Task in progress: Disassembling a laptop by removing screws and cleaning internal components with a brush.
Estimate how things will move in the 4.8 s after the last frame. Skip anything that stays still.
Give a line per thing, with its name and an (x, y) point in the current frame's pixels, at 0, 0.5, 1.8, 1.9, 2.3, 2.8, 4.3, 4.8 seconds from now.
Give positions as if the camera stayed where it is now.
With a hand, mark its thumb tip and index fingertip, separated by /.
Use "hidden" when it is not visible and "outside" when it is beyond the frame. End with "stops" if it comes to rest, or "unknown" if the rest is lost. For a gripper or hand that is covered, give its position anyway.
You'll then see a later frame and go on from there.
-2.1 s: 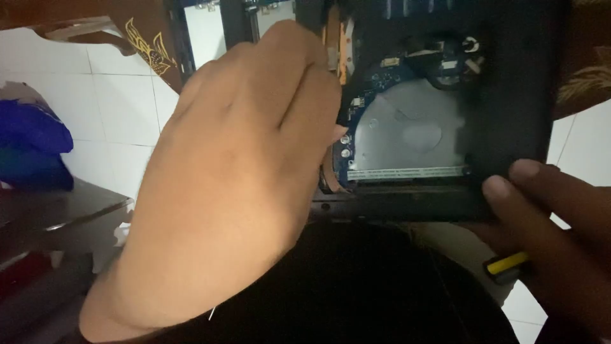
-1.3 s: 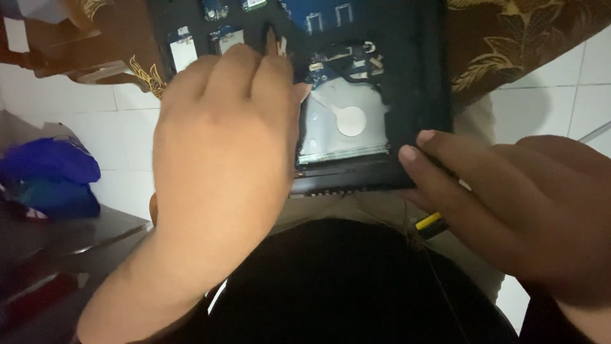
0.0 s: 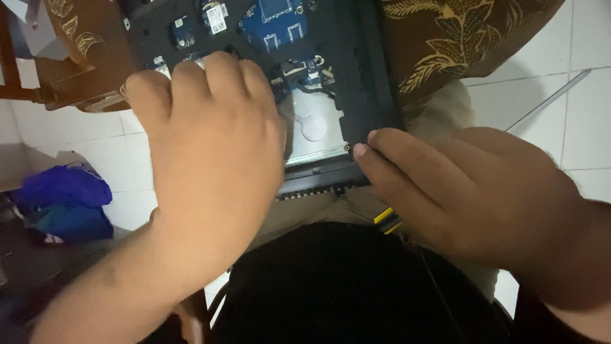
black laptop with open underside: (253, 33) (250, 29) (228, 30) (229, 30) (232, 30) (236, 29) (226, 20) (244, 31)
yellow and black screwdriver: (401, 210) (402, 213) (409, 213) (411, 213) (414, 213) (421, 210) hidden hidden
left hand: (241, 101)/(238, 116) (278, 99)/(235, 125) (270, 125)/(284, 81) (273, 126)/(285, 85) (293, 140)/(311, 95) (294, 143)/(301, 106) (277, 200)/(275, 161) (288, 197)/(289, 155)
right hand: (372, 179)/(371, 154) (384, 175)/(370, 156) (405, 167)/(369, 156) (393, 174)/(370, 155) (409, 173)/(373, 155) (422, 167)/(380, 151) unknown

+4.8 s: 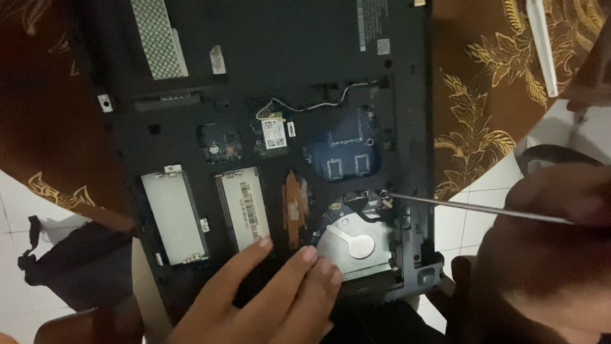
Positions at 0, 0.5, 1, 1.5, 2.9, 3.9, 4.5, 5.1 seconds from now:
black laptop with open underside: (263, 119) (263, 130) (268, 141) (261, 150) (268, 153) (277, 158) (265, 137) (265, 118)
yellow and black screwdriver: hidden hidden (443, 201) (452, 192) (435, 218) (447, 240) (442, 192) (436, 181)
left hand: (341, 319)/(338, 273) (334, 325)/(328, 284) (329, 339)/(328, 314) (329, 322)/(316, 310) (323, 246)/(334, 244) (323, 253)/(304, 231) (339, 271)/(325, 190) (351, 250)/(336, 167)

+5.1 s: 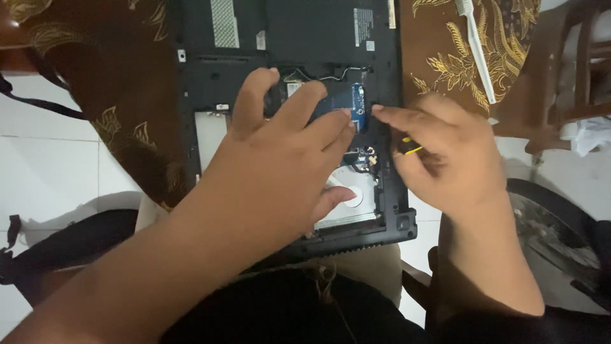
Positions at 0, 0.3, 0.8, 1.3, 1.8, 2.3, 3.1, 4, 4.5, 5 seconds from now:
black laptop with open underside: (291, 91) (295, 84) (300, 74) (296, 76) (298, 75) (299, 77) (307, 77) (310, 81) (302, 78) (305, 81)
yellow and black screwdriver: (413, 146) (404, 155) (444, 92) (423, 99) (423, 95) (430, 120) (458, 40) (445, 40) stops
white toothbrush: (476, 46) (476, 46) (476, 46) (476, 46) (476, 46) (476, 46) (476, 46) (421, 117) (391, 137) (382, 96)
left hand: (350, 196)/(342, 125) (346, 191)/(348, 127) (334, 185)/(350, 133) (345, 152)/(350, 135) (338, 149)/(349, 143) (346, 139)/(350, 144) (336, 147)/(346, 148) (337, 148)/(343, 148) (338, 146)/(342, 140) (335, 145)/(343, 145)
right hand: (400, 139)/(381, 111) (404, 145)/(374, 116) (424, 90)/(422, 66) (402, 100)/(399, 84) (405, 97)/(399, 80) (415, 125)/(391, 105) (452, 95)/(427, 61) (461, 143)/(450, 111) (409, 219)/(402, 143) (405, 162)/(393, 103)

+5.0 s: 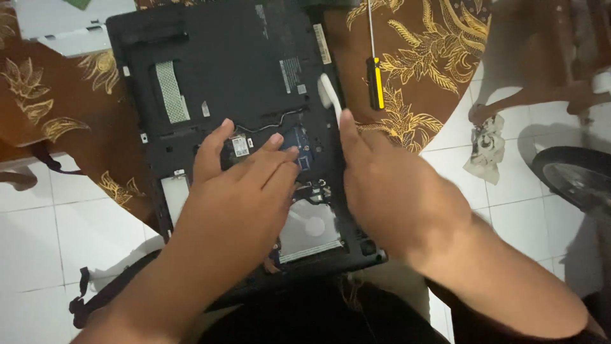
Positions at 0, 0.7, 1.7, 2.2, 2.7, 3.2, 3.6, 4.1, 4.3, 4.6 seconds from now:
black laptop with open underside: (241, 134) (245, 133) (240, 134) (244, 129) stops
yellow and black screwdriver: (373, 57) (373, 57) (411, 59) (343, 132) (355, 128) (361, 130) (355, 131) (359, 129) (367, 121) (354, 123)
white toothbrush: (340, 117) (448, 67) (446, 57) stops
left hand: (282, 181)/(290, 180) (282, 186)/(292, 174) (249, 169)/(262, 137) (261, 173)/(234, 119) (249, 168)/(199, 128) (222, 176)/(194, 126) (225, 173)/(198, 133) (226, 167)/(195, 133) stops
right hand: (369, 177)/(348, 122) (454, 110)/(442, 67) (417, 73)/(424, 53) (350, 129)/(315, 105) (350, 121)/(340, 102) (360, 121)/(340, 106) (357, 120)/(335, 105) (365, 128)/(339, 105) (361, 108)/(345, 96) (354, 109)/(336, 96)

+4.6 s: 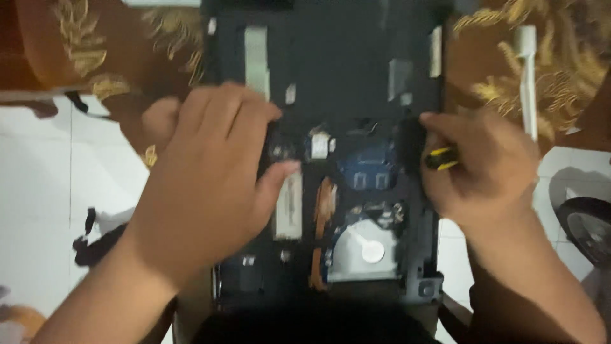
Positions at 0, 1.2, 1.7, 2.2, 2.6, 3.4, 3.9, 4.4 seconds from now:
black laptop with open underside: (325, 129) (326, 151) (328, 166) (292, 206) (301, 247) (322, 277) (314, 251) (312, 231)
yellow and black screwdriver: (443, 158) (452, 132) (475, 162) (530, 223) outside outside outside outside
left hand: (296, 170)/(272, 124) (249, 324)/(230, 239) (265, 334)/(232, 248) (256, 329)/(246, 277) (274, 329)/outside (286, 319)/(294, 332) (292, 326)/(295, 325) (287, 323)/(289, 315)
right hand: (444, 140)/(428, 120) (438, 124)/(426, 104) (448, 130)/(459, 119) (550, 258)/(541, 238) outside/(468, 343) outside/(472, 326) outside/(461, 325) outside

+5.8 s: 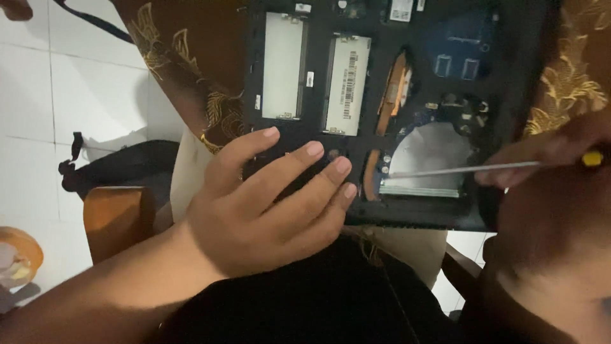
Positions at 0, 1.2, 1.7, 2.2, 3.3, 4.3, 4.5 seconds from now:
black laptop with open underside: (396, 76) (400, 61) (394, 55) (394, 50) (392, 45) (407, 40) (407, 40)
yellow and black screwdriver: (544, 163) (544, 188) (544, 186) (524, 204) (412, 237) (393, 249) (383, 247)
left hand: (347, 195)/(344, 192) (333, 198)/(331, 204) (331, 200)/(330, 206) (335, 198)/(331, 203) (338, 201)/(327, 209) (383, 86)/(382, 111) (391, 82)/(384, 108)
right hand: (537, 136)/(560, 150) (548, 172)/(548, 169) (546, 206)/(524, 176) (525, 195)/(496, 221) (415, 300)/(406, 246) (375, 316)/(382, 243) (364, 282)/(359, 322)

